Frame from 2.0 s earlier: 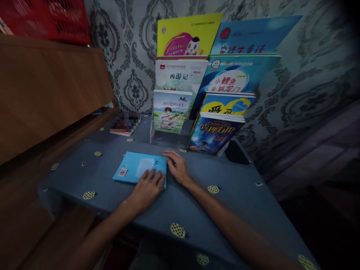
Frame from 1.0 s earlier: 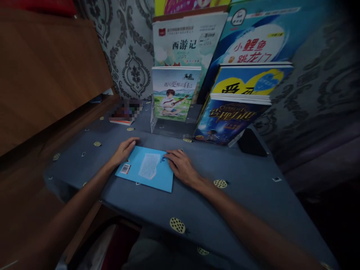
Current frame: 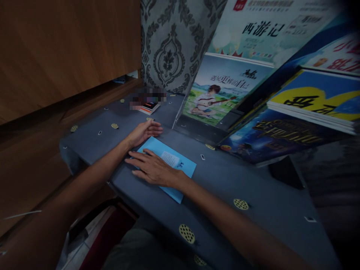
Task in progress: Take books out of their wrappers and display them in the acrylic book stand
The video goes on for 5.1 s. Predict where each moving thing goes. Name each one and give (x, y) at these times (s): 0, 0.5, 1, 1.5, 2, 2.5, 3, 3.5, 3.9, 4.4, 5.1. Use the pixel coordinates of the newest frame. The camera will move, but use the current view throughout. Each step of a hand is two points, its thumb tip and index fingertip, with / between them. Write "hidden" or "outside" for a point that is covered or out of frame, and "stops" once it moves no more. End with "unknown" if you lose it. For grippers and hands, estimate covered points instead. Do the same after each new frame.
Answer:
light blue book with girl in straw hat on cover: (161, 166) (162, 168) (164, 166) (162, 164) (168, 165) (160, 177) (168, 166) (167, 163) (169, 162) (172, 163) (173, 163)
left hand: (152, 116)/(160, 126) (150, 117)/(157, 124) (161, 142)/(161, 134) (175, 163)/(177, 152) (181, 198)/(193, 191) (157, 161)/(154, 148) (181, 148)/(183, 140) (190, 166)/(187, 154) (190, 170)/(188, 161) (192, 167)/(183, 166) (194, 168)/(186, 166)
right hand: (132, 172)/(125, 161) (141, 154)/(141, 141) (156, 154)/(156, 143) (201, 169)/(190, 157) (201, 170)/(191, 160) (188, 214)/(184, 199) (168, 220)/(163, 207) (206, 168)/(195, 159) (215, 166)/(206, 153) (218, 165)/(215, 148) (220, 166)/(217, 148)

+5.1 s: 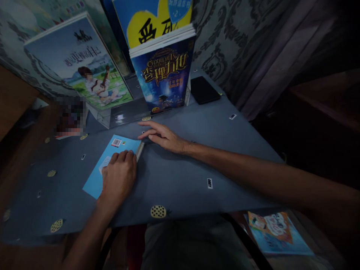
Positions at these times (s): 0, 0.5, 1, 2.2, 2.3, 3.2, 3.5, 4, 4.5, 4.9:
light blue book with girl in straw hat on cover: (114, 167) (113, 167) (110, 167) (108, 166) (108, 166) (106, 166) (105, 165) (110, 169) (110, 167) (111, 172)
left hand: (133, 156)/(133, 156) (134, 161)/(133, 155) (104, 204)/(110, 182) (120, 188)/(124, 180) (119, 187)/(123, 179) (124, 190)/(125, 179) (117, 184)/(125, 169) (119, 143)/(124, 135) (104, 149)/(109, 141) (82, 188)/(91, 169)
right hand: (148, 137)/(136, 124) (147, 147)/(136, 143) (135, 150)/(128, 141) (129, 168)/(118, 171) (129, 167)/(118, 171) (129, 189)/(128, 190) (129, 196)/(135, 195) (130, 196)/(132, 196) (119, 158)/(113, 152) (118, 157)/(113, 146)

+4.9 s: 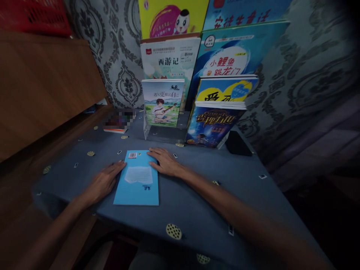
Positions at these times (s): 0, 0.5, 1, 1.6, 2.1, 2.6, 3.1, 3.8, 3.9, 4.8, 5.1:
light blue book with girl in straw hat on cover: (138, 174) (144, 229) (150, 176) (153, 176) (150, 175) (153, 175) (154, 174) (146, 173) (146, 173) (147, 173) (144, 169)
left hand: (113, 175)/(126, 163) (121, 222)/(134, 206) (138, 156)/(139, 161) (146, 160)/(148, 156) (151, 156)/(154, 151) (166, 161)/(171, 156) (171, 163)/(176, 159) (169, 168)/(167, 165) (170, 168)/(166, 166) (144, 174)/(156, 168) (125, 192)/(145, 178)
right hand: (150, 164)/(147, 153) (161, 219)/(155, 190) (171, 189)/(160, 186) (170, 179)/(164, 175) (167, 170)/(163, 161) (182, 154)/(177, 144) (185, 150)/(179, 144) (184, 150)/(178, 146) (185, 150)/(179, 146) (173, 166)/(171, 165) (163, 163)/(161, 156)

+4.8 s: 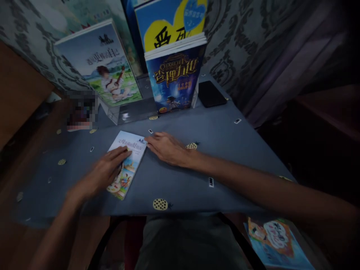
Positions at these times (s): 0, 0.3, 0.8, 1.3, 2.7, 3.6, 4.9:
light blue book with girl in straw hat on cover: (123, 162) (118, 159) (119, 158) (119, 158) (117, 161) (120, 163) (118, 134)
left hand: (119, 164)/(131, 153) (105, 189)/(120, 168) (131, 183)/(132, 168) (128, 181)/(133, 169) (134, 188)/(139, 173) (98, 154)/(96, 150) unknown
right hand: (146, 145)/(146, 144) (137, 144)/(135, 138) (132, 143)/(129, 140) (136, 160)/(129, 162) (121, 150)/(125, 133) (124, 166)/(127, 143) (137, 134)/(140, 138)

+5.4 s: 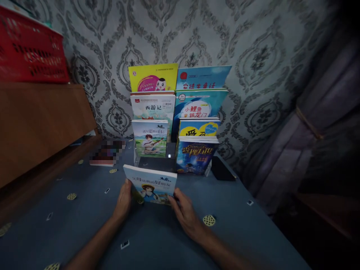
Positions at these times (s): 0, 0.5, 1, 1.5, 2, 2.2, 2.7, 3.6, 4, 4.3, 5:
light blue book with girl in straw hat on cover: (151, 187) (151, 187) (154, 180) (149, 135) (152, 134) (150, 134) (150, 137) stops
right hand: (169, 196)/(167, 201) (169, 196)/(168, 202) (168, 188)/(163, 186) (165, 143)/(162, 140) (168, 136)/(165, 132) (166, 137)/(164, 135) (167, 140)/(162, 134) (162, 144)/(163, 134) stops

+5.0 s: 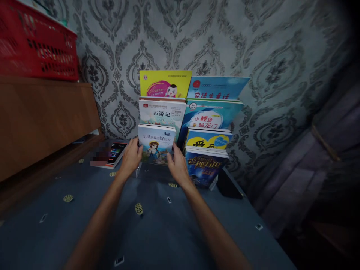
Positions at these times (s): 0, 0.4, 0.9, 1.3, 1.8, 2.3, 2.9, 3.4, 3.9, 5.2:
light blue book with girl in straw hat on cover: (156, 145) (156, 145) (155, 145) (155, 147) (155, 149) (155, 149) (156, 147) (156, 146) (155, 147) (146, 150)
left hand: (141, 146)/(142, 141) (140, 146)/(142, 137) (140, 147)/(142, 136) (130, 142)/(133, 134) (132, 141)/(134, 129) (142, 145)/(142, 130) (141, 145)/(142, 130) (142, 146)/(142, 130) (141, 145)/(140, 129) (121, 136)/(125, 131)

